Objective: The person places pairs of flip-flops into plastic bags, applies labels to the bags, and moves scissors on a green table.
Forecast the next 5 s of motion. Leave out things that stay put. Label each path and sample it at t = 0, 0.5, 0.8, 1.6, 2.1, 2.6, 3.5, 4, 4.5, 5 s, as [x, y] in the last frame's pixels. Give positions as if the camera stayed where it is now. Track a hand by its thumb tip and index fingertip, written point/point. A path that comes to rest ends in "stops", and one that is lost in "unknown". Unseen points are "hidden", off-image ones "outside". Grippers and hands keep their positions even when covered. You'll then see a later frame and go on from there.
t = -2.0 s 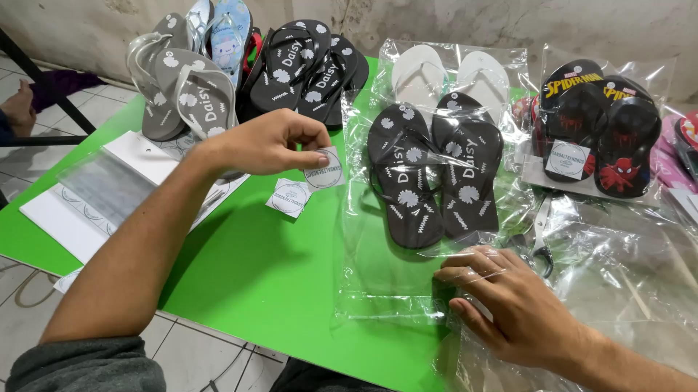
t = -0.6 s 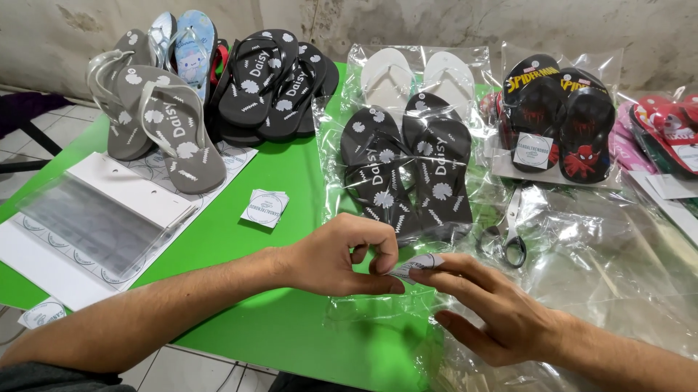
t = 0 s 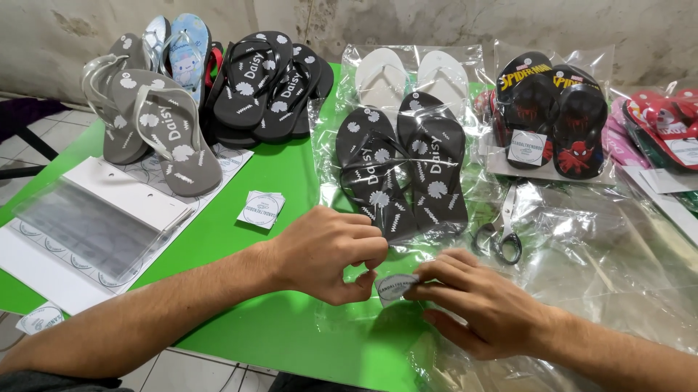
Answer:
white paper label: [396, 286] [399, 250] [394, 233] [392, 234] [387, 226] stops
left hand: [367, 274]/[363, 265] [379, 280]/[364, 277] [376, 284]/[364, 280] [377, 285]/[365, 283] [374, 286]/[362, 284] [376, 287]/[363, 283] [370, 296]/[357, 284] [360, 348]/[356, 296] [357, 350]/[345, 298] [357, 348]/[344, 299]
right hand: [426, 314]/[408, 296] [419, 305]/[399, 252] [420, 301]/[406, 242] [420, 314]/[395, 273] [420, 313]/[393, 265] [418, 313]/[387, 259] [421, 322]/[417, 309] [450, 283]/[436, 280] [531, 283]/[522, 277] [557, 333]/[550, 299]

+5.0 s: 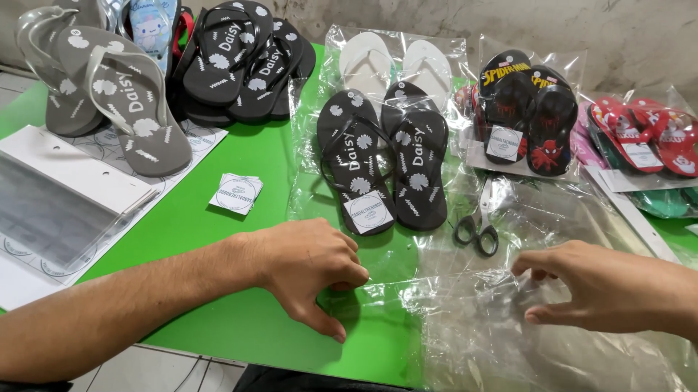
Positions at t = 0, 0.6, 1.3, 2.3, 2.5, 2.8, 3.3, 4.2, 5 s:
left hand: [341, 340]/[327, 290] [341, 338]/[330, 289] [311, 290]/[313, 289] [288, 266]/[283, 270] [288, 266]/[283, 268] [290, 268]/[283, 269] [292, 278]/[277, 268] [306, 268]/[269, 262] [293, 273]/[268, 242]
right hand: [529, 321]/[523, 289] [502, 290]/[494, 269] [500, 278]/[500, 274] [502, 255]/[507, 272] [498, 256]/[506, 269] [495, 259]/[510, 268] [490, 263]/[513, 269] [489, 263]/[517, 268] [490, 264]/[500, 253]

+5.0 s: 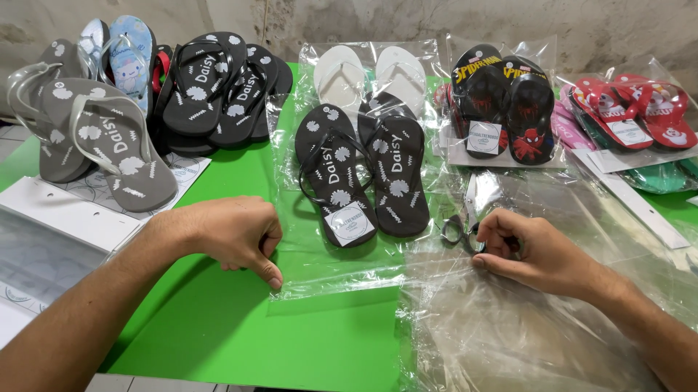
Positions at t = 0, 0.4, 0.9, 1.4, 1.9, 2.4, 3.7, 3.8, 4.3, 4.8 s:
white paper label: [349, 223] [349, 223] [349, 223] [349, 223] [349, 223] [349, 223] [343, 226] [344, 227] [346, 216] [350, 176]
clear bag of black Daisy flip-flops: [363, 185] [363, 185] [363, 186] [363, 186] [362, 186] [362, 187] [359, 190] [360, 190] [365, 180] [372, 143]
left hand: [277, 292]/[249, 264] [317, 255]/[300, 244] [350, 343]/[391, 290] [342, 317]/[324, 290] [331, 310]/[309, 290] [328, 306]/[306, 289] [338, 94]/[339, 96] [334, 93]/[337, 97] [348, 67]/[352, 74] [363, 38]/[364, 39]
right hand: [477, 262]/[486, 249] [483, 258]/[479, 248] [471, 290]/[440, 269] [472, 285]/[453, 274] [478, 274]/[473, 275] [479, 269]/[480, 267] [495, 246]/[470, 219] [496, 241]/[466, 224] [503, 239]/[475, 217] [490, 248]/[478, 191]

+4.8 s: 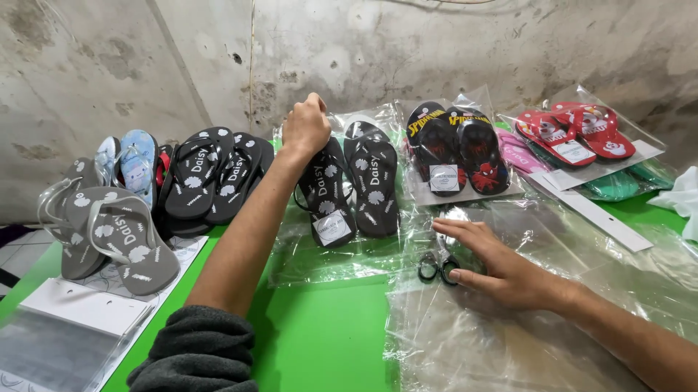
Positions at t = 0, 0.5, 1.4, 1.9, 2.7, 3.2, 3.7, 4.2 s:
left hand: [322, 114]/[324, 114] [324, 223]/[321, 192] [282, 227]/[284, 221] [293, 223]/[275, 203] [357, 312]/[349, 306] [373, 327]/[375, 274] [375, 317]/[377, 260] [375, 313]/[376, 258]
right hand: [451, 273]/[432, 224] [450, 274]/[428, 245] [449, 265]/[426, 227] [446, 271]/[428, 227] [445, 274]/[426, 236] [445, 274]/[426, 234] [445, 273]/[426, 235] [447, 271]/[426, 226]

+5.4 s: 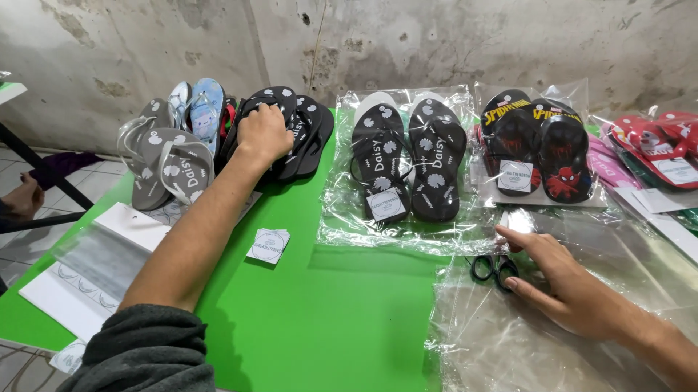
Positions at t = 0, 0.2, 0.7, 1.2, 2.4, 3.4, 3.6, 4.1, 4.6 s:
black Daisy flip-flop: [262, 125] [264, 124] [290, 135] [369, 275] [328, 276] [316, 270] stops
black Daisy flip-flop: [299, 137] [301, 134] [310, 142] [381, 313] [385, 318] [368, 298] [369, 291] [363, 354] [373, 333]
left hand: [284, 132]/[273, 118] [278, 128]/[276, 124] [306, 125]/[291, 133] [368, 291]/[350, 281] [339, 232]/[346, 224] [387, 256]/[378, 244] [384, 255]/[372, 246] [411, 317]/[426, 295] [406, 275]/[415, 272]

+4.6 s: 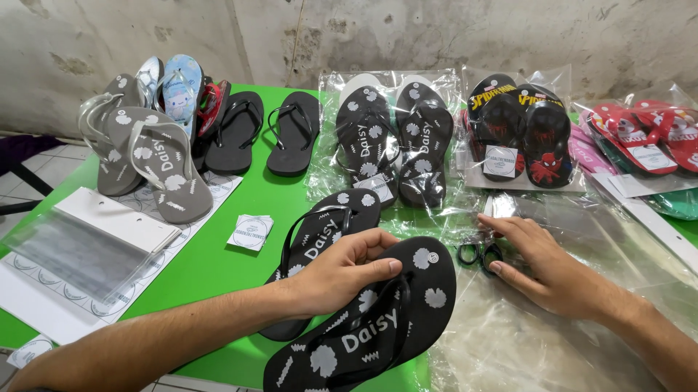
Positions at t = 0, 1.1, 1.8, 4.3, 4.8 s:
black Daisy flip-flop: [317, 250] [317, 250] [313, 264] [330, 267] [327, 269]
black Daisy flip-flop: [365, 321] [375, 306] stops
empty clear plastic bag: hidden hidden hidden [616, 343] [589, 352]
left hand: [401, 263]/[409, 259] [380, 254]/[395, 251] [343, 209]/[337, 199] [345, 205]/[350, 196] [343, 206]/[347, 198]

